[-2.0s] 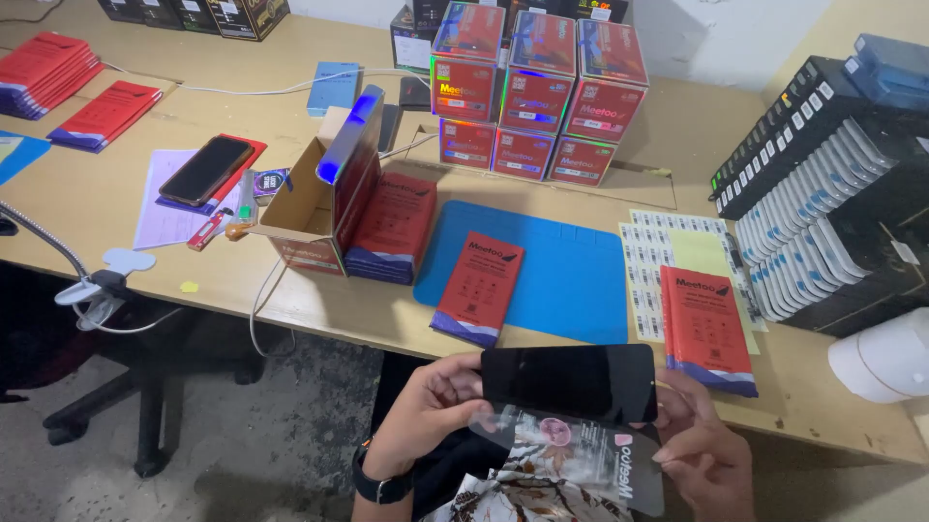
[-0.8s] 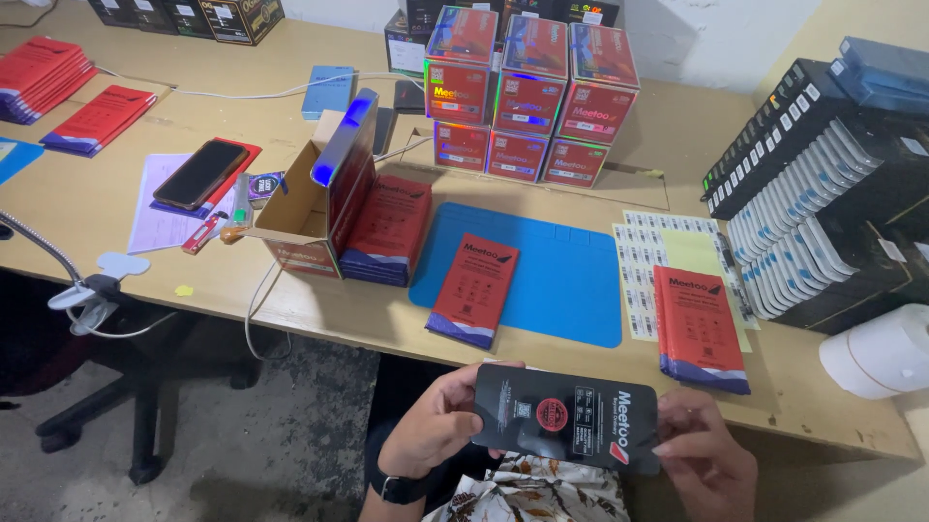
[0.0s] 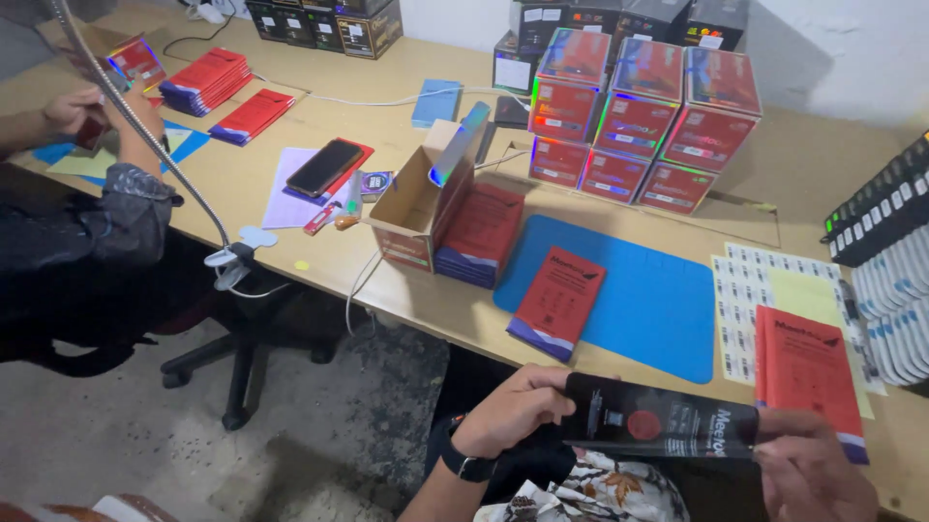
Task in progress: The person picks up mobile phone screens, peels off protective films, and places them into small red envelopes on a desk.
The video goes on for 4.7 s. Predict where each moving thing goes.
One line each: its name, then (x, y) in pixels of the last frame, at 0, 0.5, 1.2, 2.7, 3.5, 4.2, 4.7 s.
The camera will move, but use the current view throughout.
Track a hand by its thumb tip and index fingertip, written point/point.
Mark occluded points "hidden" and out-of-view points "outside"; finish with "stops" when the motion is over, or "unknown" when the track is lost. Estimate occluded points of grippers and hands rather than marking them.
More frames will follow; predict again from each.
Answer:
phone screen with printed protective film: (660, 419) (656, 364) (666, 363) (619, 352) (646, 371) (673, 395) (664, 389)
left hand: (571, 404)/(599, 400) (574, 328)/(580, 349) (578, 334)/(573, 353) (615, 417)/(608, 377) (636, 439)/(634, 395) (652, 462)/(653, 417) (641, 462)/(645, 415)
right hand: (760, 448)/(755, 463) (778, 379)/(775, 372) (800, 421)/(801, 410) (625, 481)/(640, 490) (658, 414)/(642, 388) (698, 383)/(688, 357) (708, 322)/(672, 312)

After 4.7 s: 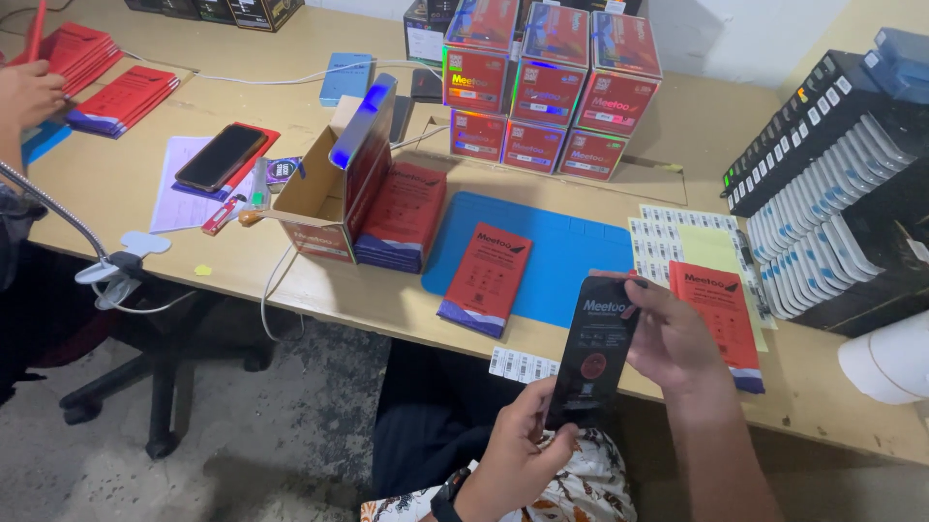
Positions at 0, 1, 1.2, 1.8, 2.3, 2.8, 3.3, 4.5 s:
phone screen with printed protective film: (594, 352) (569, 351) (524, 339) (492, 332) (493, 332) (498, 331) (509, 341) (559, 365)
left hand: (576, 426)/(577, 380) (580, 423)/(560, 345) (522, 393)/(542, 356) (498, 414)/(505, 336) (492, 422)/(506, 334) (493, 427)/(508, 333) (504, 428)/(524, 339) (553, 419)/(566, 372)
right hand: (629, 283)/(596, 277) (575, 411)/(559, 359) (553, 457)/(541, 388) (613, 470)/(594, 420) (699, 456)/(632, 437) (779, 467)/(716, 475) (772, 506)/(761, 446) (552, 376)/(603, 377)

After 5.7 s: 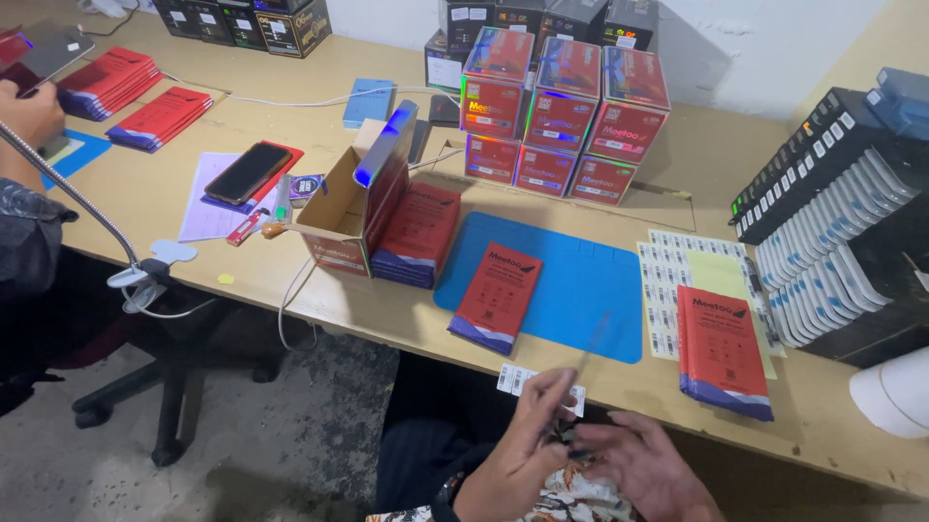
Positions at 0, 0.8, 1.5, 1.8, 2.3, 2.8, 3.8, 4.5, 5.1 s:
phone screen with printed protective film: (584, 370) (700, 417) (735, 401) (734, 406) (735, 424) (722, 419) hidden hidden hidden
red Meetoo envelope: (496, 297) (496, 297) (513, 279) (537, 315) (554, 350) (555, 385) (623, 396) (752, 357) (731, 344)
left hand: (560, 439)/(579, 376) (609, 406)/(672, 407) (516, 310)/(524, 255) (532, 319)/(584, 285) (560, 361)/(604, 349) (561, 430)/(609, 360) (640, 471)/(595, 327) (456, 293)/(448, 268) (439, 287)/(430, 271)
right hand: (644, 474)/(608, 417) (688, 433)/(694, 384) (739, 414)/(761, 379) (738, 416)/(765, 378) (741, 432)/(777, 402) (732, 426)/(753, 394) (585, 476)/(589, 416) (813, 399)/(782, 363) (725, 374)/(748, 348)

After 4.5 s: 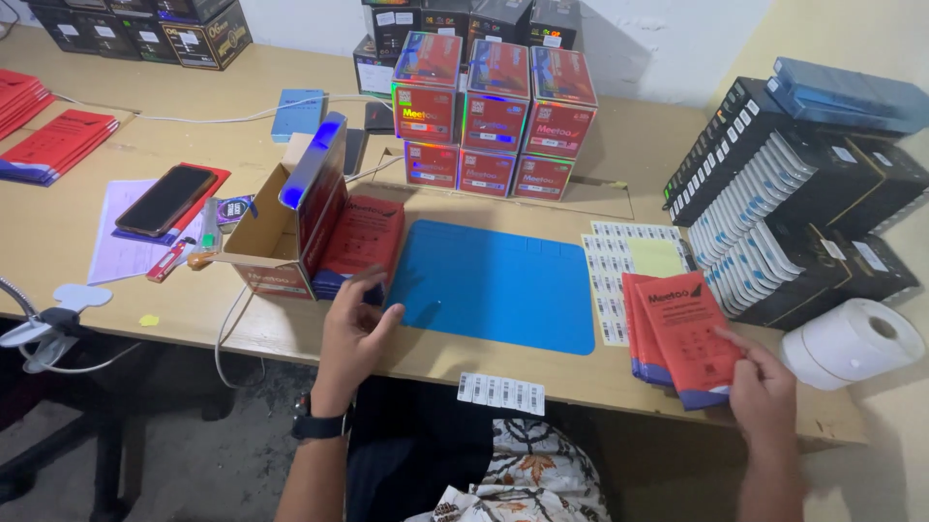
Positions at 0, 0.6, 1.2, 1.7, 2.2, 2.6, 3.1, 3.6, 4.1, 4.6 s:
red Meetoo envelope: (687, 336) (666, 326) (658, 325) (653, 324) stops
red Meetoo envelope: (361, 244) (363, 259) (377, 274) (384, 282) (547, 388) (536, 414) (479, 332) (453, 303) (464, 299) (448, 288)
phone screen with orange flex cable: hidden hidden hidden hidden hidden hidden (735, 379) (675, 393) (665, 401) (652, 412)
left hand: (400, 307)/(389, 282) (383, 302)/(373, 286) (348, 312)/(362, 297) (356, 328)/(368, 317) (495, 424)/(491, 367) (520, 431)/(501, 388) (497, 401)/(456, 323) (449, 367)/(466, 337) (457, 342)/(449, 312) (469, 340)/(454, 303)
right hand: (743, 367)/(715, 337) (666, 354)/(684, 326) (618, 320)/(673, 274) (620, 328)/(664, 283) (635, 419)/(648, 399) (624, 426)/(606, 407) (773, 403)/(762, 386) (731, 400)/(721, 395) (708, 402)/(723, 392) (695, 419)/(699, 409)

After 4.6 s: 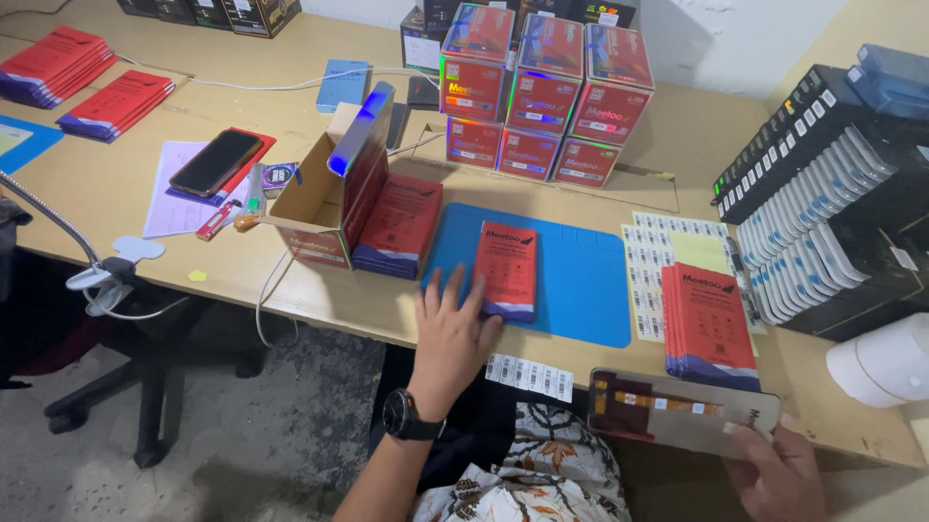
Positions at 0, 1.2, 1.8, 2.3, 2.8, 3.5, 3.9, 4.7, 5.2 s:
phone screen with orange flex cable: (684, 415) (528, 333) (536, 336) (538, 337) (520, 329) (545, 348) (550, 349) (527, 338) (532, 343)
left hand: (501, 325)/(488, 286) (514, 414)/(520, 323) (519, 423)/(528, 325) (525, 415)/(532, 327) (514, 397)/(517, 319) (547, 419)/(532, 341) (552, 422)/(541, 346) (523, 387)/(509, 333) (528, 390)/(514, 337)
right hand: (731, 425)/(736, 416) (565, 490)/(548, 446) (557, 486)/(536, 425) (551, 490)/(528, 447) (557, 519)/(530, 502) (552, 433)/(545, 407) (551, 432)/(548, 405) (521, 426)/(559, 338) (529, 417)/(564, 338)

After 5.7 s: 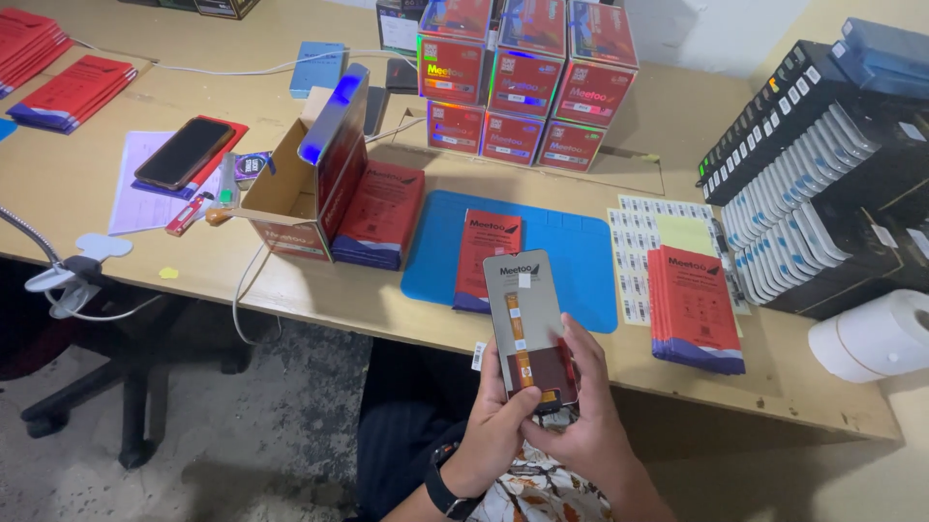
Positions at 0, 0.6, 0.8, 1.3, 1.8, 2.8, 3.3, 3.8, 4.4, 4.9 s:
phone screen with orange flex cable: (530, 329) (526, 329) (542, 338) (612, 415) (619, 421) (613, 369) (616, 379) (603, 395) (578, 399) (628, 300)
left hand: (535, 385)/(514, 326) (536, 386)/(524, 329) (545, 398)/(541, 338) (574, 468)/(605, 395) (581, 474)/(614, 412) (586, 454)/(612, 412) (593, 458)/(621, 455) (597, 493)/(610, 476) (581, 393)/(597, 391) (651, 341)/(675, 327)
right hand: (518, 417)/(563, 331) (560, 418)/(558, 407) (579, 422)/(572, 426) (679, 365)/(674, 349) (700, 385)/(641, 350) (621, 352)/(620, 305) (621, 356)/(617, 304) (602, 371)/(605, 309) (578, 385)/(568, 323) unknown

